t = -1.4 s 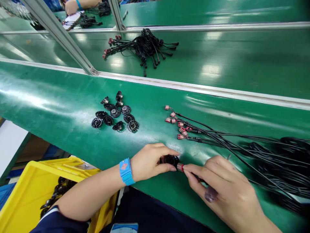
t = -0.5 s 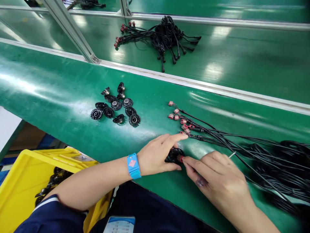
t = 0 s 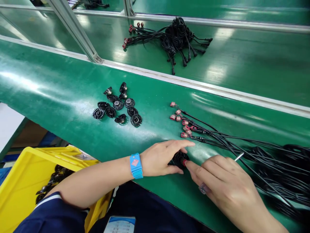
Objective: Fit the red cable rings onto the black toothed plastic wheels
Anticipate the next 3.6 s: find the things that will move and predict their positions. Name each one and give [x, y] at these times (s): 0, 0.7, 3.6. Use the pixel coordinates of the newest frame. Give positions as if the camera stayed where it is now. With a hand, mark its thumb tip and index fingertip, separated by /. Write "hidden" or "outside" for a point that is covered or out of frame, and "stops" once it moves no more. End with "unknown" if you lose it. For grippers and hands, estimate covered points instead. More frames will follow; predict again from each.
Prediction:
black cable with red ring: [185, 162] [183, 164] [255, 182]
small dark-handled screwdriver: [206, 186] [200, 182] hidden
left hand: [186, 177]/[195, 146] [186, 180]/[196, 152] [181, 165]/[190, 162]
right hand: [196, 171]/[186, 164] [193, 167]/[185, 164] outside

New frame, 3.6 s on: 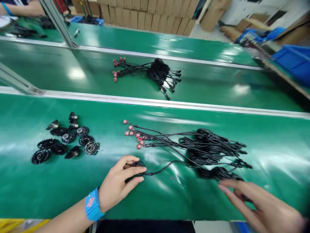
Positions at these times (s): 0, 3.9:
bundle of black cables with red rings: [156, 71] [152, 94]
right hand: [227, 193]/[224, 183] [163, 105]/[151, 84]

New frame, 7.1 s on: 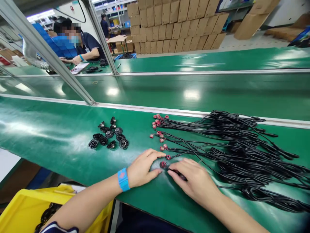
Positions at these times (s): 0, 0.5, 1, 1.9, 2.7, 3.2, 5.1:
black cable with red ring: [177, 172] [170, 177] [169, 178] [164, 176] [201, 164] [194, 167] [173, 172]
black toothed plastic wheel: [124, 144] [124, 144] [124, 144] [124, 144] [124, 144] [133, 151] [148, 172]
small dark-handled screwdriver: hidden [196, 192] [195, 189] [192, 195] [212, 168] [208, 172] [196, 186]
left hand: [162, 172]/[166, 157] [164, 174]/[165, 166] [165, 181]/[166, 172] [164, 181]/[158, 169] [123, 151]/[122, 138] [138, 159]/[134, 152] [163, 191]/[159, 165]
right hand: [171, 170]/[170, 171] [179, 185]/[176, 182] [178, 176]/[173, 174] [173, 180]/[165, 172] [199, 161]/[197, 170] [192, 166]/[191, 168] [177, 182]/[173, 173]

